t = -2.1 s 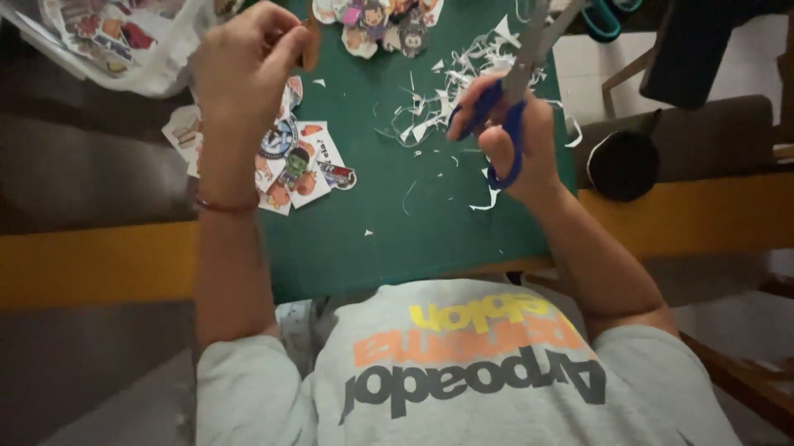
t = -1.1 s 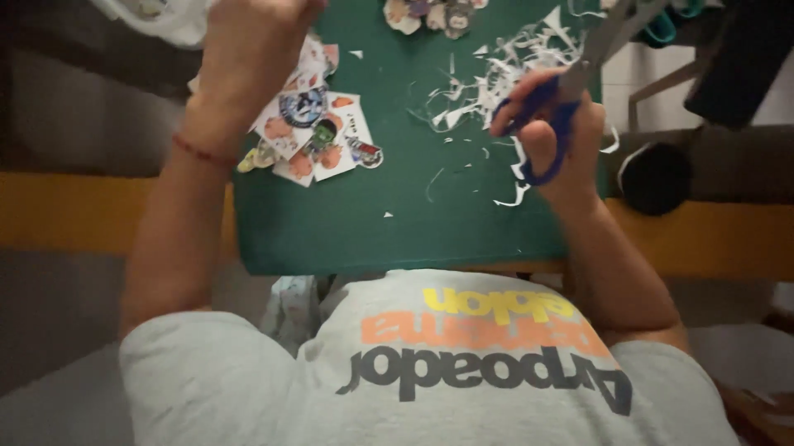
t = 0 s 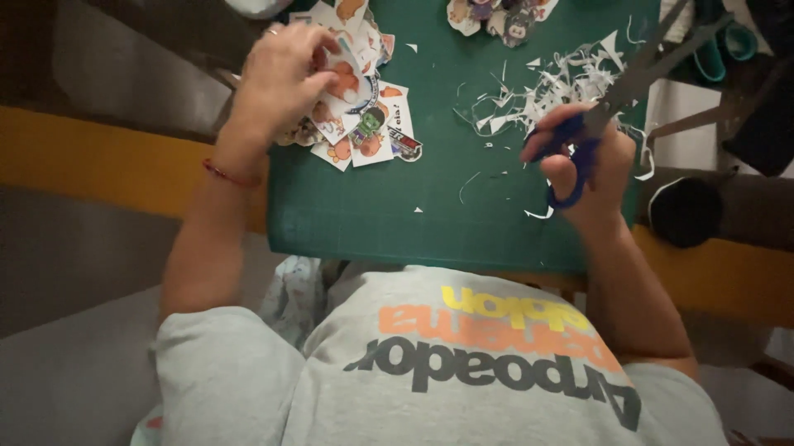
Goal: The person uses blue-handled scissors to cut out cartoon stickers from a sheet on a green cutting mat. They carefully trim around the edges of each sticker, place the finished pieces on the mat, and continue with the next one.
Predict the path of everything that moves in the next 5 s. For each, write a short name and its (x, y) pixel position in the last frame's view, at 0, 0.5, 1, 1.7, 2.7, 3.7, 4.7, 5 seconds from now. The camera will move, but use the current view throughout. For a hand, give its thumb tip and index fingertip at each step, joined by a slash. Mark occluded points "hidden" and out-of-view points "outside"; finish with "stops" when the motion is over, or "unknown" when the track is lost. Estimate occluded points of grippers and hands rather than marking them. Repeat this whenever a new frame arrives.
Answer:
blue-handled scissors: (594, 121) (543, 121) (526, 119) (527, 116) (523, 123) (538, 117) (519, 125) (515, 128)
orange capybara sticker with white hat: (344, 82) (457, 58) (507, 54) (503, 49) (491, 68) (510, 43) (485, 69) (484, 88)
left hand: (341, 77)/(336, 55) (444, 50)/(440, 60) (497, 42)/(475, 68) (491, 37)/(471, 64) (492, 50)/(480, 69) (493, 54)/(485, 74) (463, 60)/(454, 70) (466, 77)/(465, 84)
right hand: (550, 165)/(544, 127) (517, 156)/(505, 136) (499, 156)/(503, 147) (496, 156)/(507, 153) (494, 167)/(509, 159) (504, 161)/(517, 152) (496, 178)/(505, 158) (491, 178)/(502, 159)

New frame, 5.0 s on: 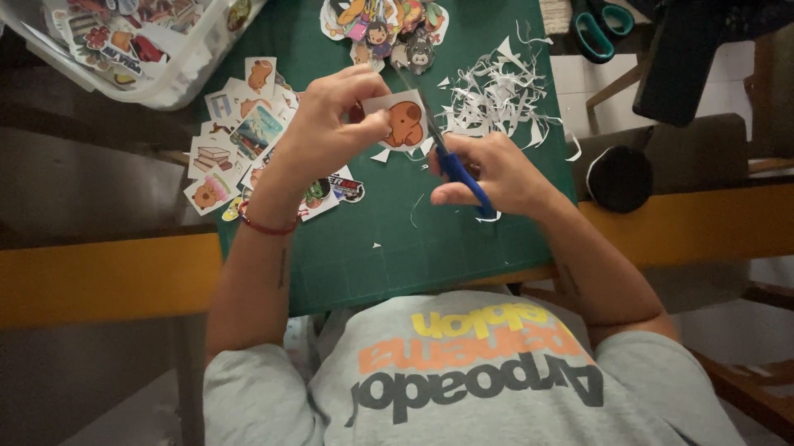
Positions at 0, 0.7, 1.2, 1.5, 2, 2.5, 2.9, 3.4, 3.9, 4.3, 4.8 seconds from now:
blue-handled scissors: (442, 149) (443, 148) (440, 150) (445, 145) (446, 145) (443, 152) (444, 149) (458, 141) (468, 137) (502, 113) (537, 99)
orange capybara sticker with white hat: (399, 123) (382, 102) (396, 121) (399, 112) (386, 101) (393, 127) (401, 123) (335, 61) (344, 50) stops
pile of white paper scraps: (495, 95) (495, 95) (495, 95) (495, 95) (495, 95) (495, 95) (495, 95) (495, 95) (495, 95) (470, 103) (495, 90)
left hand: (381, 117)/(382, 123) (374, 82)/(368, 95) (396, 102)/(390, 116) (399, 114)/(388, 123) (387, 93)/(382, 110) (400, 113)/(392, 128) (406, 109)/(397, 128) (328, 45)/(329, 73) (370, 98)/(324, 48) (455, 164)/(407, 94) (520, 171)/(486, 99)
right hand: (433, 201)/(440, 178) (434, 203)/(451, 182) (431, 203)/(444, 181) (431, 198)/(448, 177) (435, 197)/(453, 178) (433, 205)/(450, 184) (434, 204)/(449, 184) (441, 188)/(450, 171) (450, 180)/(454, 163) (475, 154)/(474, 142) (507, 140)/(501, 122)

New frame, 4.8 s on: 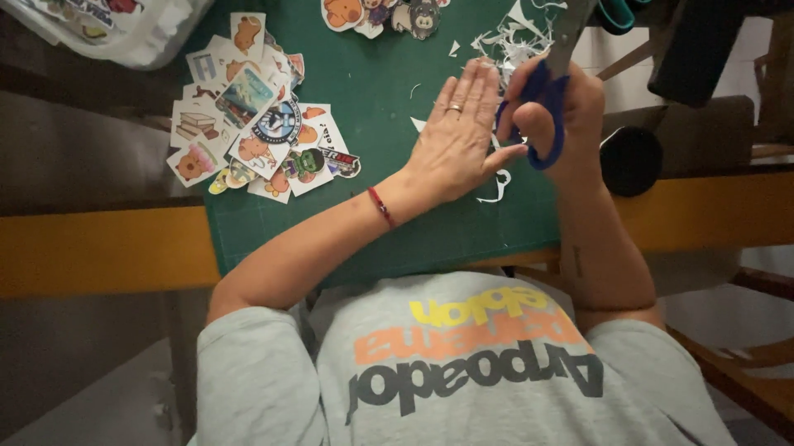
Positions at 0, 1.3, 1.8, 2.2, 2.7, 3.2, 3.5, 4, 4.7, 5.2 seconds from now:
blue-handled scissors: (553, 72) (535, 84) (531, 84) (532, 86) (490, 89) (505, 78) (452, 115) (447, 124) (454, 121) (448, 130)
brown capybara sticker: (247, 31) (247, 31) (251, 40) (289, 55) (405, 102) (479, 84) (440, 89) (429, 76) (412, 67) (409, 86)
pile of white paper scraps: (509, 59) (522, 71) stops
left hand: (526, 150)/(494, 70) (249, 51)/(245, 21) (251, 48)/(238, 18) (244, 29)/outside (378, 70)/(383, 70) (433, 92)/(437, 63) (435, 87)/(430, 103) (419, 75)/(413, 98) (399, 64)/(405, 64) (413, 87)/(405, 70)
right hand: (519, 116)/(511, 96) (501, 127)/(493, 109) (496, 130)/(492, 111) (497, 134)/(491, 114) (468, 128)/(457, 127) (467, 111)/(474, 120) (432, 150)/(444, 140) (427, 171)/(444, 155) (439, 174)/(457, 160) (439, 185)/(449, 163)

